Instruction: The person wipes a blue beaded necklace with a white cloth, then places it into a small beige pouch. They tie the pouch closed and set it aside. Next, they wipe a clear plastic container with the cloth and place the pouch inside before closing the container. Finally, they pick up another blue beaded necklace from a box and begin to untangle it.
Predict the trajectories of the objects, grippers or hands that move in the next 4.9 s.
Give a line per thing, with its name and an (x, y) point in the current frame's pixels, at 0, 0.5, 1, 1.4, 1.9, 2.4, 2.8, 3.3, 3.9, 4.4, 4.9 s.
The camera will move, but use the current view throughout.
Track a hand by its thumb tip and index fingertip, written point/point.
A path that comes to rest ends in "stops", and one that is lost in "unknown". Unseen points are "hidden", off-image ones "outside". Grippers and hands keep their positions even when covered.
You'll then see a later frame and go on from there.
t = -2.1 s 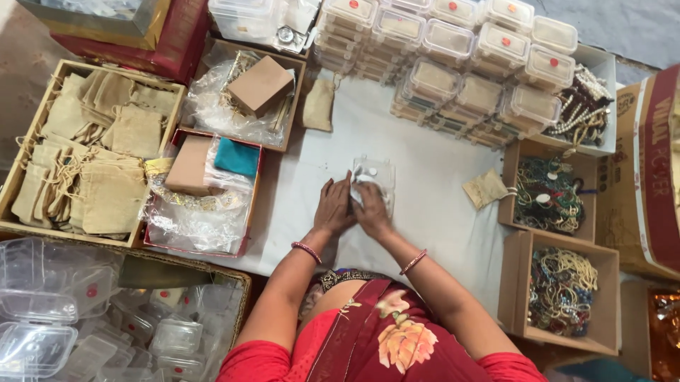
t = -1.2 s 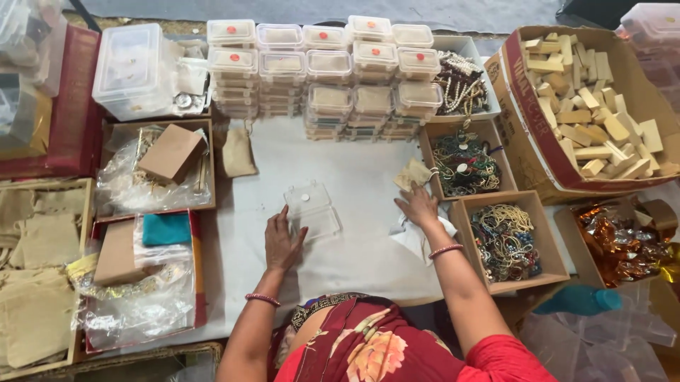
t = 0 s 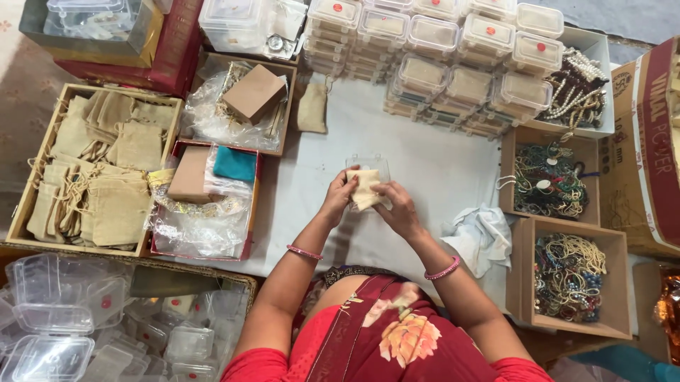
left hand: (356, 176)/(360, 167) (353, 212)/(353, 197) (365, 213)/(361, 211) (349, 205)/(351, 203) (365, 210)/(363, 208) (374, 222)/(375, 210) (365, 217)/(371, 209) (361, 217)/(366, 207) (367, 197)/(370, 190) (362, 187)/(363, 184) (360, 183)/(362, 181)
right hand: (373, 200)/(375, 187) (380, 210)/(376, 203) (379, 210)/(374, 203) (377, 215)/(372, 210) (379, 217)/(376, 204) (380, 216)/(381, 195) (376, 199)/(369, 184) (373, 207)/(365, 191) (380, 202)/(379, 195) (373, 206)/(375, 190) (374, 201)/(372, 186)

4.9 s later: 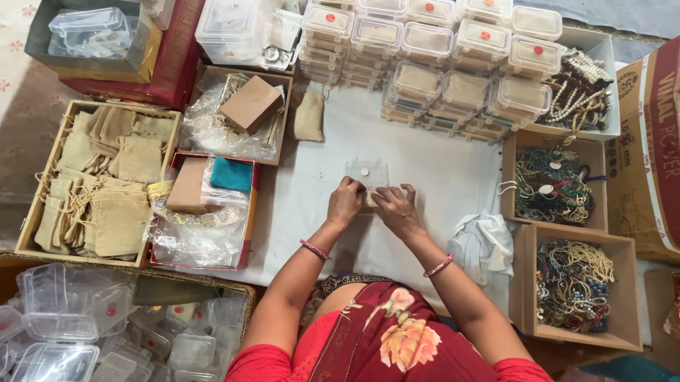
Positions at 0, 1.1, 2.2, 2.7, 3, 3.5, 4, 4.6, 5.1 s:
clear plastic container with red sticker: (367, 186) (364, 186) (366, 199) (398, 162) (402, 174) (445, 39) (445, 5) (454, 5) (454, 5)
small beige drawstring pouch: (370, 198) (367, 201) (366, 200) (398, 163) (402, 175) (444, 43) hidden hidden hidden
left hand: (361, 191)/(363, 189) (361, 198)/(354, 189) (358, 215)/(360, 196) (363, 216)/(355, 190) (365, 220)/(359, 198) (367, 222)/(361, 204) (363, 206)/(360, 202) (365, 219)/(361, 204) (365, 207)/(364, 193)
right hand: (375, 209)/(373, 194) (372, 202)/(372, 190) (374, 219)/(378, 193) (415, 167)/(413, 162) (419, 173)/(407, 162) (450, 44)/(460, 30) (452, 18)/(452, 1) (419, 74)/(427, 62) (557, 215)/(560, 210)

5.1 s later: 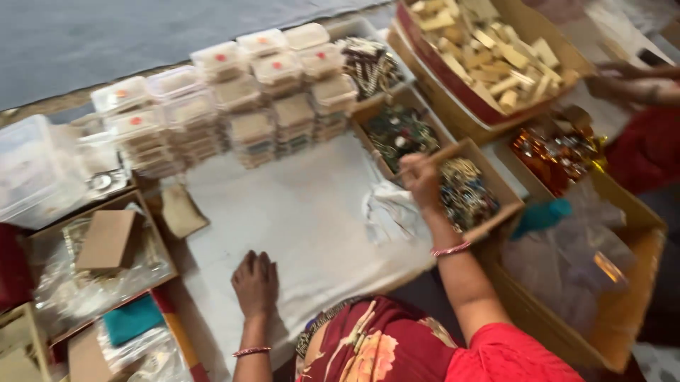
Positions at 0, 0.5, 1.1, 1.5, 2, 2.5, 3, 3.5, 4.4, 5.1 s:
left hand: (275, 265)/(265, 254) (272, 269)/(261, 258) (264, 294)/(237, 304) (267, 304)/(248, 310) unknown
right hand: (405, 167)/(404, 162) (521, 146)/(520, 143) (467, 156)/(467, 149) (428, 135)/(427, 124) (408, 123)/(407, 122) (414, 142)/(413, 142) (416, 125)/(410, 128) (417, 116)/(412, 118) (423, 90)/(420, 88) (405, 124)/(402, 121)

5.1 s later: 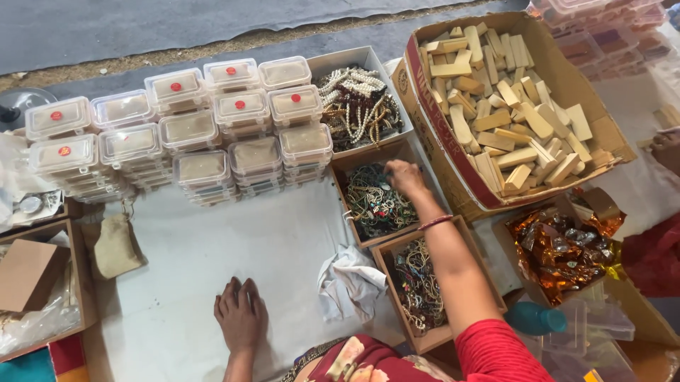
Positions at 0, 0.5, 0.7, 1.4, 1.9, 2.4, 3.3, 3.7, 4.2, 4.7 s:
blue beaded necklace: hidden (366, 180) (269, 257) (241, 292) (252, 286) (252, 280) (244, 289) (237, 303) (230, 309) (240, 301)
left hand: (255, 297)/(246, 280) (254, 301)/(246, 285) (220, 298)/(212, 290) (233, 314)/(226, 306) (164, 310)/(165, 310) (144, 319)/(132, 318) (244, 294)/(234, 271) (208, 275)/(219, 266) (203, 265)/(214, 255) (225, 311)/(223, 305)
right hand: (388, 179)/(387, 174) (368, 179)/(365, 167) (275, 254)/(271, 240) (276, 294)/(266, 281) (318, 251)/(316, 244) (317, 225)/(322, 216) (251, 271)/(250, 271) (240, 270)/(235, 260) (228, 271)/(224, 267) (249, 270)/(247, 264)

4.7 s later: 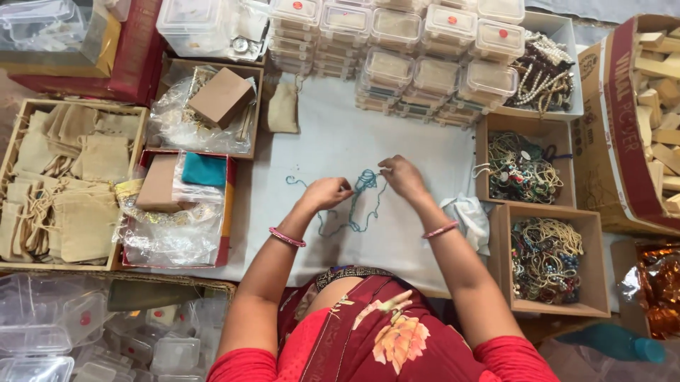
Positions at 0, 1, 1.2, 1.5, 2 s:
blue beaded necklace: (362, 193) (367, 178) (377, 155) (354, 163) (380, 186)
left hand: (350, 194)/(346, 191) (370, 118)/(372, 112) (298, 91)/(297, 87) (272, 153)/(267, 145) (286, 186)/(284, 181)
right hand: (380, 172)/(379, 166) (358, 183)/(355, 178) (399, 168)/(392, 169) (431, 174)/(432, 173) (455, 226)/(452, 215)

